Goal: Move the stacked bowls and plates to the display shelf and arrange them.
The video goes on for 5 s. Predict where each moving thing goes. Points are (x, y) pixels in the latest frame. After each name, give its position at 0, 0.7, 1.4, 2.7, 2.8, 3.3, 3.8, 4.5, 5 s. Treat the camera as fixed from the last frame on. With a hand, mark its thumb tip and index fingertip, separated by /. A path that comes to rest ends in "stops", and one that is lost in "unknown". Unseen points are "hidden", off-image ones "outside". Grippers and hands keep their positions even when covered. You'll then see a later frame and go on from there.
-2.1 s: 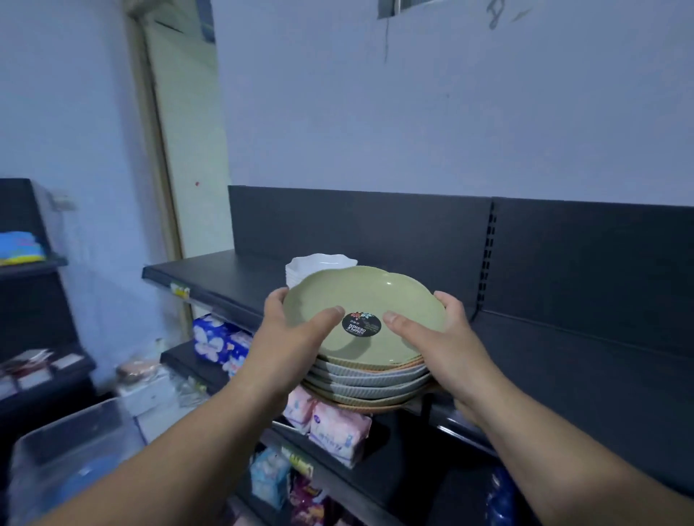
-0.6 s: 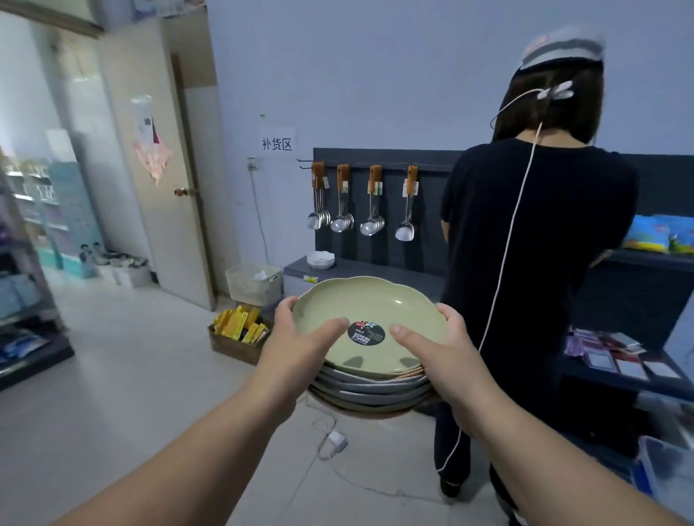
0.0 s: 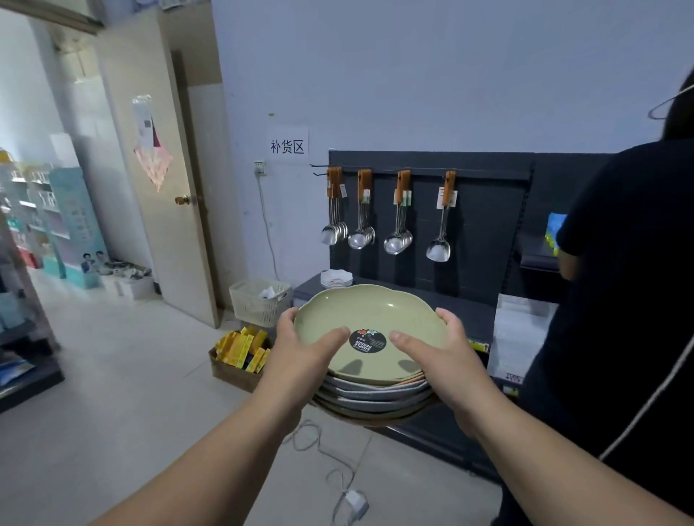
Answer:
stack of plates with green top plate: (370, 349) (320, 273) (383, 242) (399, 286) (401, 286) (402, 285) (402, 285) hidden hidden
left hand: (346, 323)/(305, 301) (307, 258)/(295, 249) (369, 227)/(364, 226) (390, 283)/(386, 277) (391, 285)/(387, 276) (401, 278)/(401, 268) (449, 259)/(457, 243) outside unknown
right hand: (397, 329)/(430, 303) (334, 260)/(364, 255) (400, 234)/(416, 232) (408, 287)/(425, 283) (409, 287)/(426, 282) (411, 278)/(428, 275) (451, 258)/(475, 252) unknown

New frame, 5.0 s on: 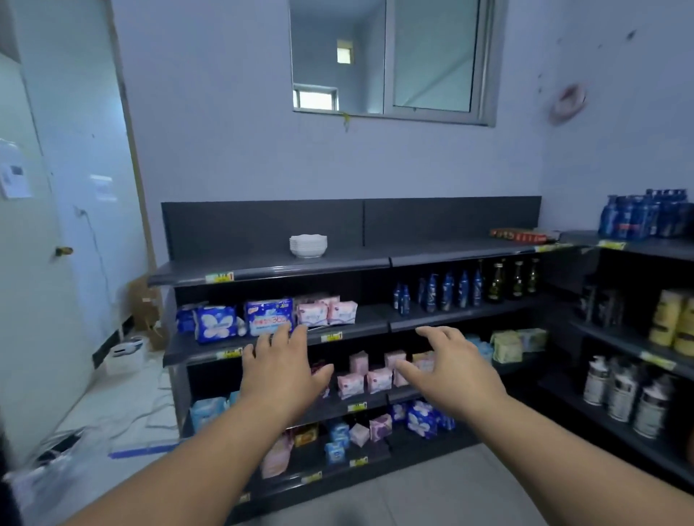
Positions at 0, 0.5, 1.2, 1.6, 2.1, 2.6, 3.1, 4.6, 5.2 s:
stack of white floral scalloped bowls: (308, 246) (308, 246) (308, 246) (308, 246) (309, 244) (313, 238) (290, 268) hidden hidden
left hand: (334, 359)/(303, 317) (330, 279)/(311, 259) (327, 247)/(312, 236) (307, 231)/(288, 224) (304, 235)/(301, 243) (307, 230)/(293, 233) (287, 260)/(267, 258) unknown
right hand: (394, 355)/(415, 321) (361, 275)/(375, 260) (349, 245)/(354, 236) (320, 232)/(327, 229) (311, 236)/(318, 239) (317, 227)/(315, 226) (294, 254)/(282, 246) unknown

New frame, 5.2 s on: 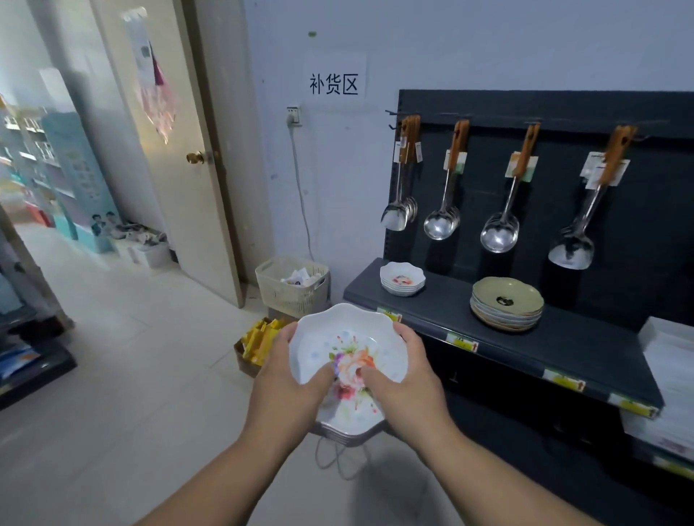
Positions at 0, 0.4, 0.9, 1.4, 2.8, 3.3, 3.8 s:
stack of white floral scalloped bowls: (348, 371) (378, 309) (404, 276) (428, 271) (443, 286) (445, 282) (446, 281)
left hand: (330, 364)/(305, 319) (367, 299)/(351, 269) (397, 266)/(395, 249) (423, 265)/(416, 252) (444, 298)/(430, 272) (446, 294)/(431, 269) (445, 290)/(432, 267)
right hand: (364, 368)/(386, 322) (390, 306)/(406, 277) (412, 273)/(430, 259) (438, 272)/(445, 260) (442, 292)/(464, 285) stops

